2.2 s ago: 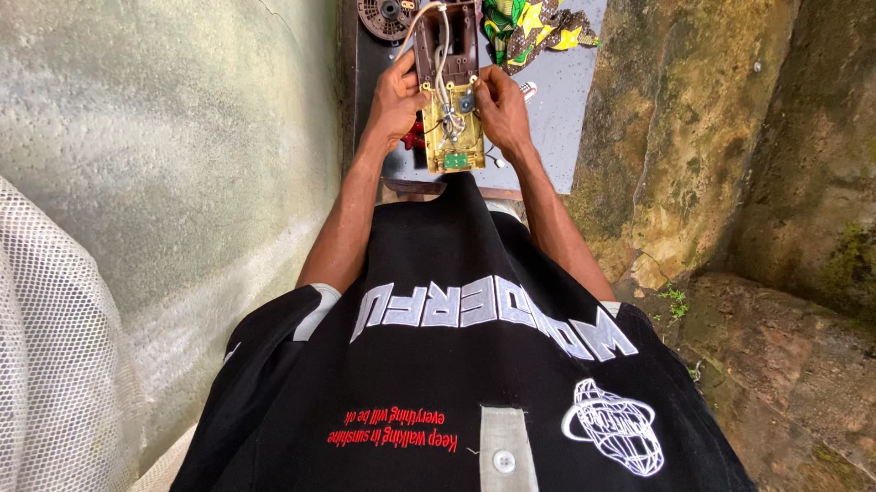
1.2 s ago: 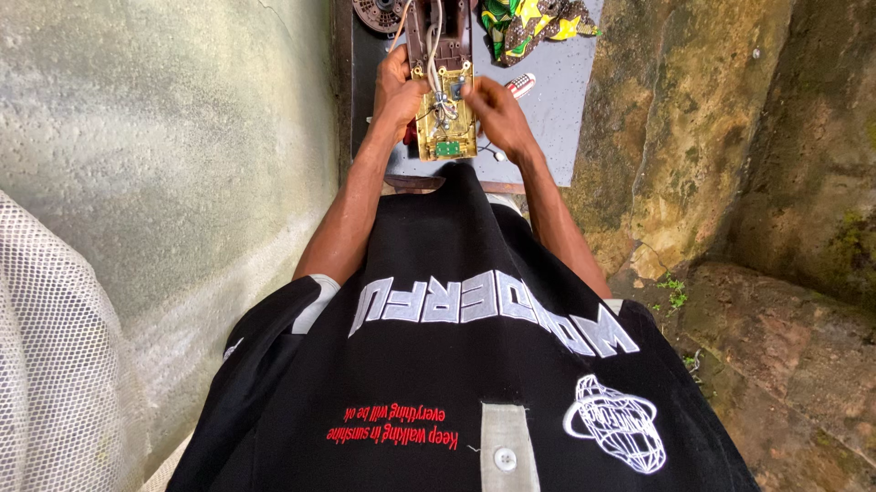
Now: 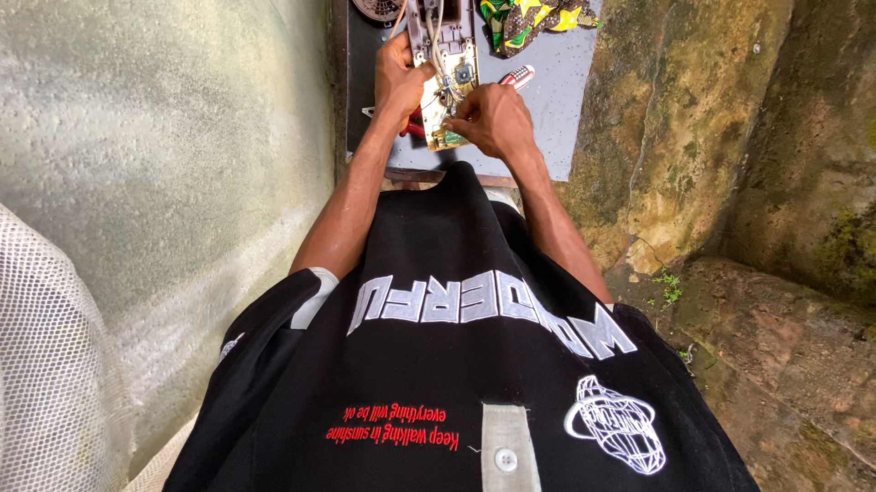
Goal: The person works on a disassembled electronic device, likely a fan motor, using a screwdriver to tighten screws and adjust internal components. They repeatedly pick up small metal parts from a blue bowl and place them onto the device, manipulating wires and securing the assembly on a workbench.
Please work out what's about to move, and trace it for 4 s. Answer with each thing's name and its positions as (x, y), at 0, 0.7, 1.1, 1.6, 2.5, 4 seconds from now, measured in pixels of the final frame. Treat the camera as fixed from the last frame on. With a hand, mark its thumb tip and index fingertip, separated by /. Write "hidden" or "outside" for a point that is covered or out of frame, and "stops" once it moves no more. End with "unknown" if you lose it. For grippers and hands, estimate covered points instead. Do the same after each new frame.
left hand: (434, 64)/(430, 40) (431, 70)/(427, 45) (430, 69)/(427, 42) (431, 68)/(428, 46) (436, 67)/(433, 58) (430, 80)/(432, 66)
right hand: (454, 123)/(464, 121) (455, 116)/(457, 116) (503, 63)/(503, 62) (466, 41)/(458, 53) (465, 44)/(458, 53) outside

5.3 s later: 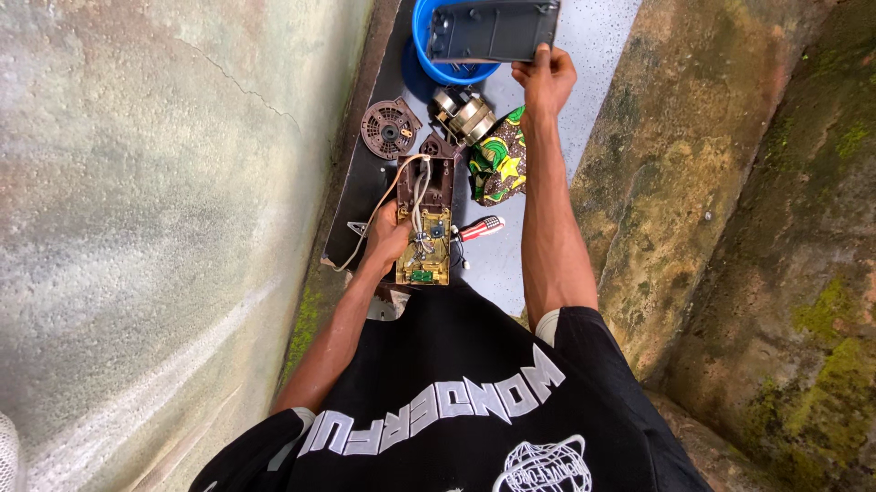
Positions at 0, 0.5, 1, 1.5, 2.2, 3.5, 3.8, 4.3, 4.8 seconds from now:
brown appliance housing with yellow circuit board and wires: (424, 221) (425, 224) (423, 225) (425, 221) (428, 222) (420, 233) (423, 235) (426, 237) (426, 243)
dark gray rectangular plastic cover: (493, 31) (560, 101) (538, 83) (537, 69) (537, 69) hidden hidden hidden hidden
blue plastic bowl: (458, 37) (458, 37) (458, 37) (458, 37) (469, 18) (530, 276) (507, 261) (497, 256) (495, 246)
brown notched plastic ring: hidden (462, 44) (462, 44) (462, 44) (462, 44) (522, 260) (503, 244) (489, 228) (489, 228)
left hand: (412, 221)/(417, 210) (417, 222)/(418, 215) (414, 223)/(418, 212) (418, 222)/(421, 212) (423, 219)/(423, 207) (415, 233)/(419, 225) (415, 234)/(420, 227) (416, 235)/(420, 228) (426, 237)/(426, 233)
right hand: (546, 45)/(536, 52) (569, 158)/(562, 156) (527, 122)/(524, 123) (513, 127)/(508, 127) (489, 63)/(491, 70) (554, 292)/(555, 294) (534, 275)/(537, 277) (528, 264)/(538, 262) (485, 244)/(480, 227)

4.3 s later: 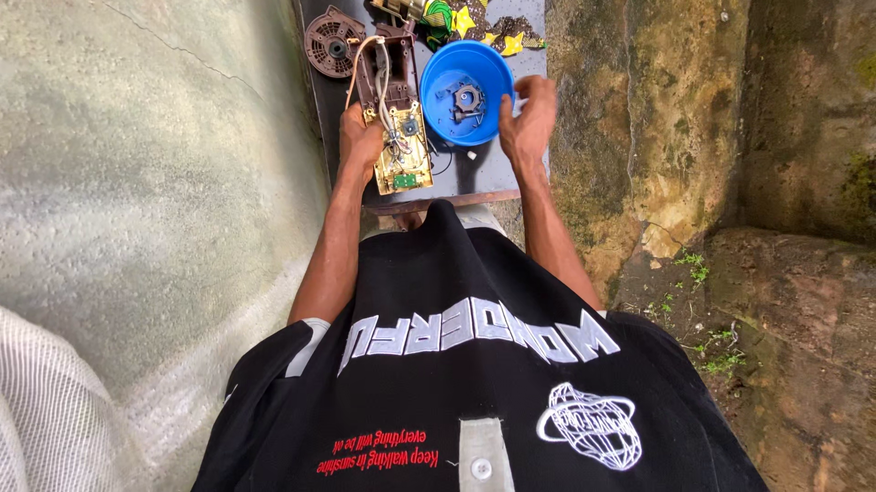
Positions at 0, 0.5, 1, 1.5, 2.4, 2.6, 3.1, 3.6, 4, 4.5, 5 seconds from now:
right hand: (505, 96)/(514, 89) (464, 116)/(454, 102) (461, 107)/(448, 109) (462, 102)/(459, 103) (457, 98)/(463, 109) (459, 95)/(462, 98) (458, 93)/(460, 89) (466, 109)/(475, 95) (468, 94)/(471, 90) (444, 101)/(447, 104) (456, 98)/(455, 92)

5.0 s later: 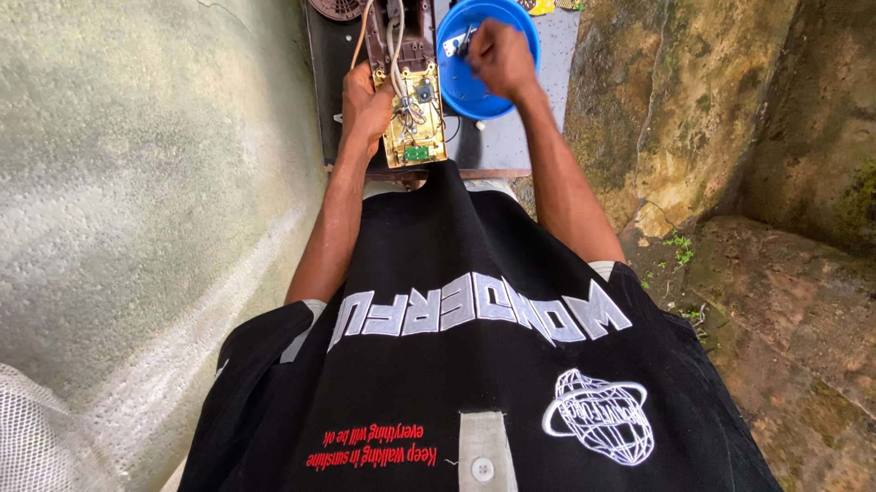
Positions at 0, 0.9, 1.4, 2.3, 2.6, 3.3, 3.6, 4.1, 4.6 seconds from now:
right hand: (473, 57)/(472, 51) (489, 56)/(494, 65) (484, 74)/(483, 78) (494, 56)/(493, 63) (473, 62)/(468, 79) (551, 52)/(550, 54) (536, 66)/(540, 74) (503, 40)/(495, 47) (498, 77)/(495, 70)

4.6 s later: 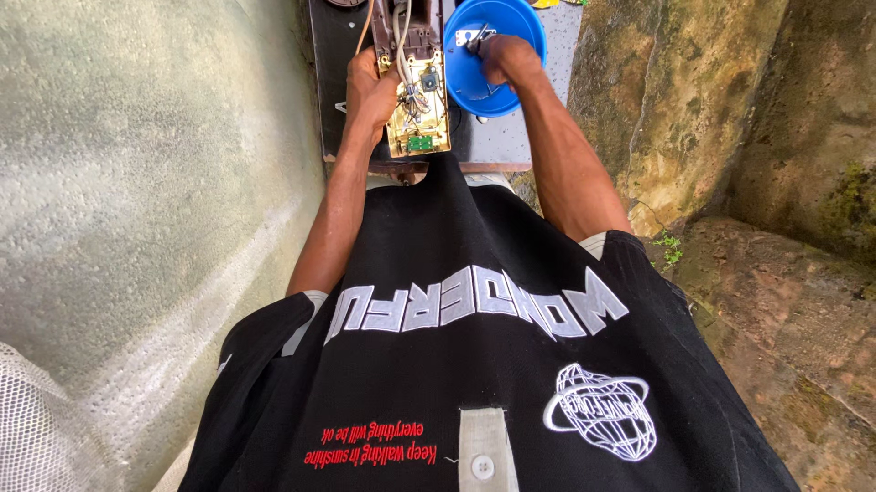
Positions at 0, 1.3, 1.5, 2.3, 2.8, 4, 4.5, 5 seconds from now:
brown notched plastic ring: (492, 39) (492, 39) (492, 39) (492, 39) (492, 39) (465, 60) (461, 59) (486, 33)
right hand: (500, 73)/(497, 65) (466, 63)/(474, 63) (463, 74)/(475, 67) (494, 27)/(492, 32) (512, 24)/(500, 32) (482, 38)/(489, 44) (477, 62)/(464, 59) (500, 28)/(501, 33)

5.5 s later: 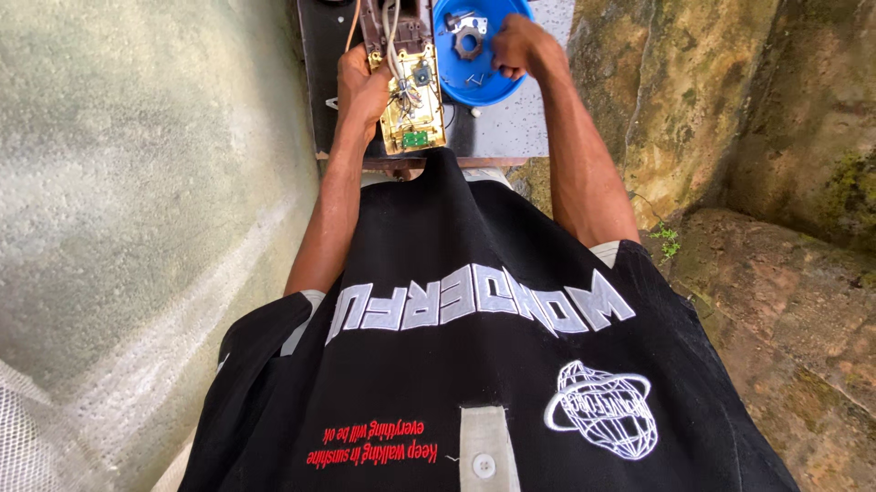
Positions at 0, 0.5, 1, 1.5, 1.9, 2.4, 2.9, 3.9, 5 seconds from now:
right hand: (498, 52)/(497, 64) (500, 38)/(501, 45) (499, 29)/(501, 34) (491, 43)/(489, 50) (492, 40)/(485, 47) (507, 41)/(502, 46) (494, 39)/(494, 47) (494, 27)/(474, 35) (512, 33)/(505, 21)

